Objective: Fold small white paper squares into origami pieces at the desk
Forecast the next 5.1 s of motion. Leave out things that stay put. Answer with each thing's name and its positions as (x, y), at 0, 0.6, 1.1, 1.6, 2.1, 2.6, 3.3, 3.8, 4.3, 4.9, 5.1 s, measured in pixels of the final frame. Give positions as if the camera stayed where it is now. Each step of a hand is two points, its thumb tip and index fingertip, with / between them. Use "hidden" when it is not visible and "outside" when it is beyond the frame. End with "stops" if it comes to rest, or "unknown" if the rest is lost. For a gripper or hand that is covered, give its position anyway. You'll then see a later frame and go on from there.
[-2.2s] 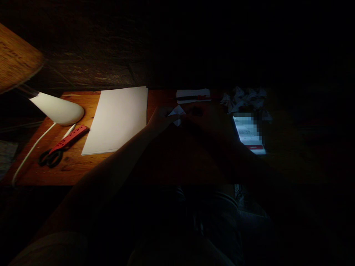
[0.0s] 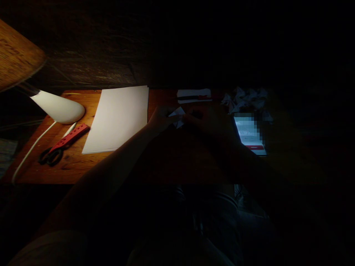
left hand: (185, 116)/(178, 119) (185, 118)/(179, 121) (183, 117)/(179, 120) (182, 118)/(178, 120) (185, 122)/(179, 122) (182, 126)/(177, 126) (183, 122)/(180, 120) stops
right hand: (180, 114)/(186, 121) (181, 115)/(187, 121) (181, 113)/(189, 120) (180, 115)/(188, 121) (178, 115)/(188, 121) (177, 122)/(185, 127) (179, 117)/(188, 123) (180, 114)/(189, 122) (179, 114)/(189, 121) (177, 119)/(188, 123) (178, 116)/(187, 122)

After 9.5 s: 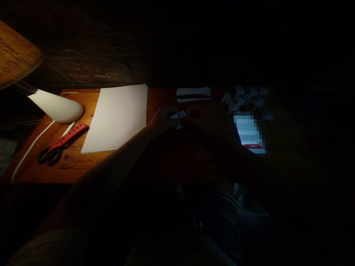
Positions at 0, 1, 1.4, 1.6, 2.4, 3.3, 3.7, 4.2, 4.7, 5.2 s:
small white folded paper piece: (179, 118) (180, 113) (182, 115) (182, 119) (180, 112) (180, 114) (180, 112) (179, 112) stops
left hand: (184, 123)/(177, 121) (182, 116)/(179, 116) (186, 116)/(179, 117) (185, 120)/(179, 120) (183, 112)/(177, 116) (182, 116)/(178, 112) (181, 117)/(182, 108) (180, 116)/(181, 107) stops
right hand: (180, 119)/(186, 120) (182, 108)/(187, 115) (184, 109)/(188, 115) (183, 112)/(185, 117) (180, 110)/(186, 113) (182, 115)/(185, 106) (185, 110)/(187, 104) (180, 115)/(184, 107) (184, 110)/(184, 111) (185, 111)/(184, 112)

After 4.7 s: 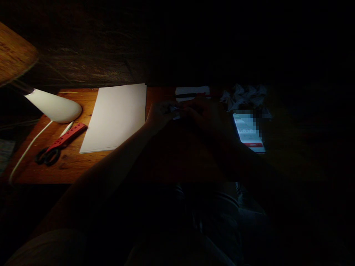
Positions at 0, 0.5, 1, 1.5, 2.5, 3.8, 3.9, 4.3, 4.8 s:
left hand: (180, 114)/(180, 106) (180, 113)/(179, 107) (182, 114)/(178, 109) (181, 116)/(178, 111) (182, 117)/(175, 106) (181, 119)/(176, 110) (180, 119)/(177, 112) (180, 119)/(176, 118) (180, 120)/(175, 119)
right hand: (183, 109)/(183, 110) (183, 110)/(183, 111) (183, 109)/(182, 110) (185, 110)/(183, 111) (183, 108)/(186, 112) (176, 111)/(184, 117) stops

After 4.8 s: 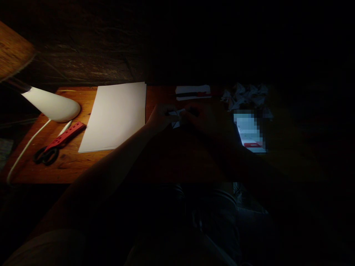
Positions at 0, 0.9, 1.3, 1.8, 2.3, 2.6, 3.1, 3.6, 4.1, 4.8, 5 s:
right hand: (178, 111)/(182, 116) (177, 113)/(185, 118) (178, 113)/(184, 117) (181, 108)/(186, 116) (181, 108)/(184, 116) (181, 109)/(184, 115) (181, 110)/(186, 117) (177, 112)/(184, 117) (175, 114)/(184, 119) (175, 120)/(183, 123) (177, 122)/(182, 124)

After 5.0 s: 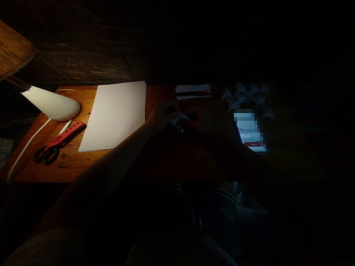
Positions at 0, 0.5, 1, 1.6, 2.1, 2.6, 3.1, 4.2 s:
small white folded paper piece: (180, 122) (184, 112) (187, 110) (187, 111) (187, 110) (187, 111) stops
right hand: (177, 121)/(182, 123) (180, 109)/(183, 112) (179, 110)/(186, 115) (178, 110)/(184, 115) (179, 106)/(187, 115) (180, 110)/(184, 114) (178, 115)/(183, 118) (181, 110)/(183, 116)

